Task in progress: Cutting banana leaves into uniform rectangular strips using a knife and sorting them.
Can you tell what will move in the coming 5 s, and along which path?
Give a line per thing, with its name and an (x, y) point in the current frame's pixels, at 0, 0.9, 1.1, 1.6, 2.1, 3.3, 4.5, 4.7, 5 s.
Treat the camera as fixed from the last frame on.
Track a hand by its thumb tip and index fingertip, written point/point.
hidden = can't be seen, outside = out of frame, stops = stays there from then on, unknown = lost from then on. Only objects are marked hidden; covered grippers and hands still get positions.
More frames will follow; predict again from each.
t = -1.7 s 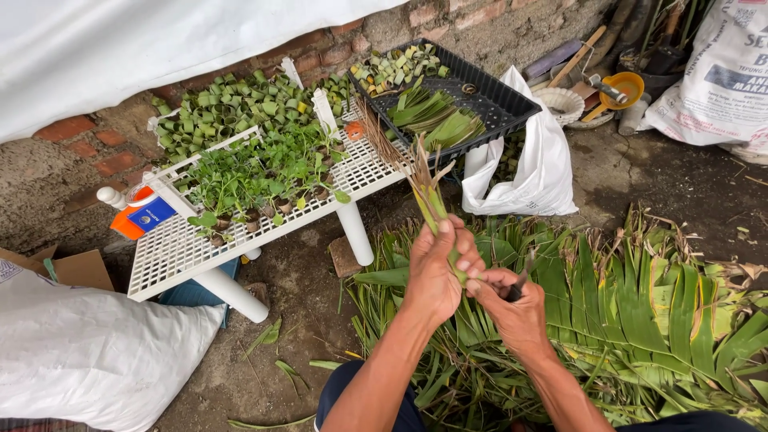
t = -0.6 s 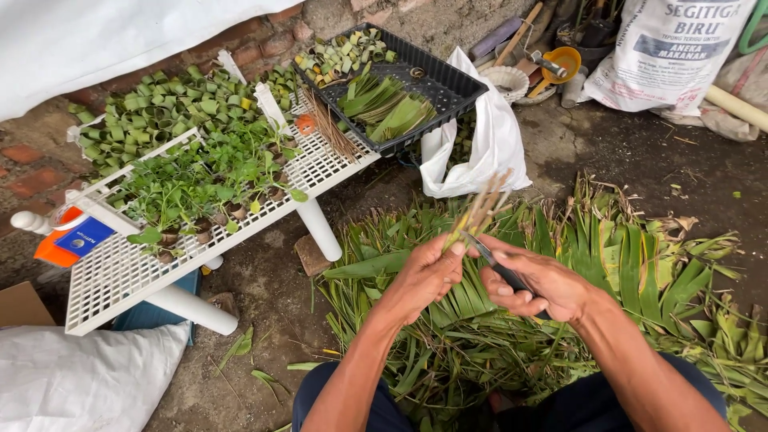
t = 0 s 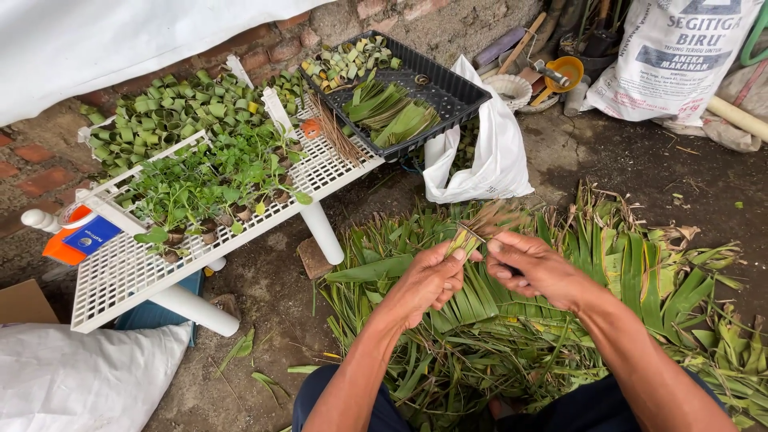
black-handled knife: (492, 251) (467, 248) (470, 246) (480, 241) (489, 237) (506, 246) (514, 226) (530, 220) (515, 230)
bundle of banana leaf strips: (460, 247) (455, 261) (464, 277) (439, 260) (458, 250) (431, 243) (459, 264) (452, 263) (447, 255)
left hand: (460, 249)/(475, 262) (469, 256)/(471, 274) (480, 296)/(490, 287) (449, 246)/(470, 250) (460, 250)/(478, 245) (447, 229)/(442, 224) (468, 247)/(475, 243) (464, 259)/(461, 234) (459, 255)/(443, 226)
right hand: (496, 250)/(474, 233) (493, 257)/(466, 217) (570, 198)/(566, 158) (544, 241)/(517, 200) (507, 246)/(479, 218) (465, 249)/(472, 236) (475, 231)/(482, 240) (494, 221)/(499, 229) (480, 245)/(487, 249)

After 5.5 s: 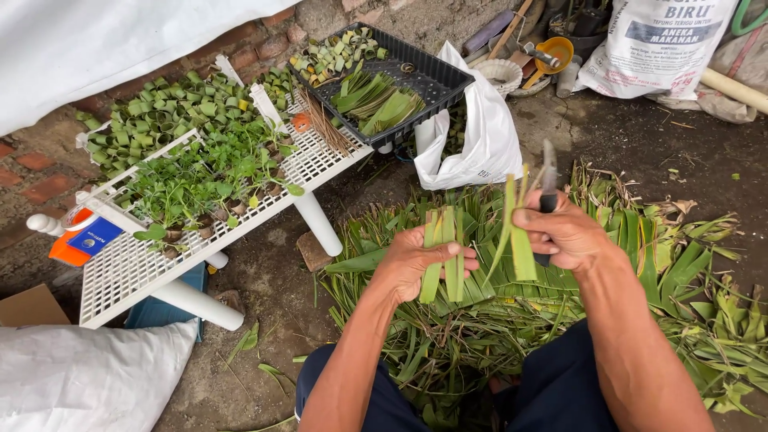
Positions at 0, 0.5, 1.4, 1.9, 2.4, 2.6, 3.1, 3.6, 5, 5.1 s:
black-handled knife: (548, 202) (526, 216) (502, 209) (533, 188) (488, 201) (487, 199) (513, 186) (507, 194) (497, 204) (493, 206)
bundle of banana leaf strips: (444, 254) (435, 249) (453, 231) (423, 236) (435, 226) (438, 221) (427, 225) (434, 232) (449, 226) (450, 227)
left hand: (463, 250)/(464, 237) (448, 242)/(442, 238) (465, 235)/(458, 240) (428, 222)/(441, 214) (438, 226)/(428, 208) (445, 217)/(434, 202) (432, 212)/(426, 206) (436, 217)/(430, 216) (423, 199)/(437, 201) (420, 196)/(433, 197)
right hand: (517, 214)/(529, 219) (495, 235)/(499, 238) (463, 221)/(472, 219) (488, 194)/(496, 193) (447, 205)/(457, 200) (444, 200)/(455, 193) (470, 186)/(474, 185) (466, 206)/(470, 206) (458, 219)/(467, 216) (456, 221)/(462, 218)

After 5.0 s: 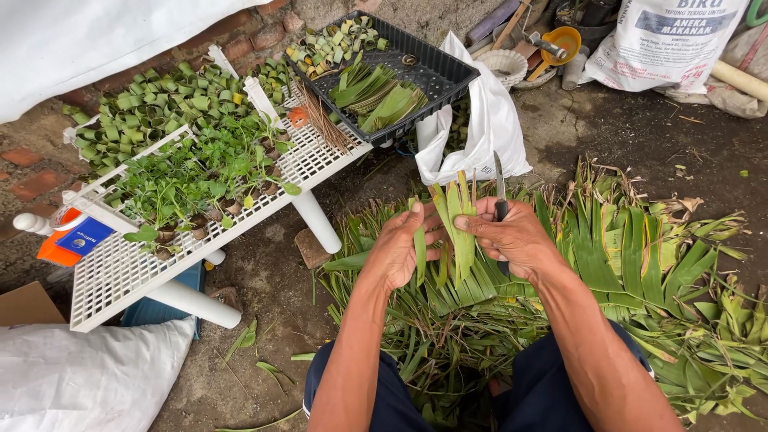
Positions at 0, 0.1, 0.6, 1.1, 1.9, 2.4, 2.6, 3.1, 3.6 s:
black-handled knife: (502, 209) (497, 211) (461, 225) (468, 247) (449, 259) (459, 248) (451, 254) (445, 277) (438, 288)
bundle of banana leaf strips: (451, 230) (452, 232) (435, 244) (387, 226) (381, 219) (392, 220) (387, 228) (380, 238) (376, 247)
left hand: (424, 203)/(438, 203) (421, 200)/(435, 199) (441, 214)/(446, 215) (356, 193)/(383, 197) (368, 201)/(396, 220) (399, 207)/(407, 209) (382, 210)/(385, 209) (367, 220)/(383, 223) (367, 236)/(379, 238)
right hand: (461, 223)/(470, 221) (458, 226)/(465, 223) (426, 238)/(437, 230) (441, 245)/(430, 247) (427, 251)/(413, 242) (419, 249)/(422, 246) (411, 255)/(415, 248) (410, 277)/(408, 266) (408, 287)/(405, 285)

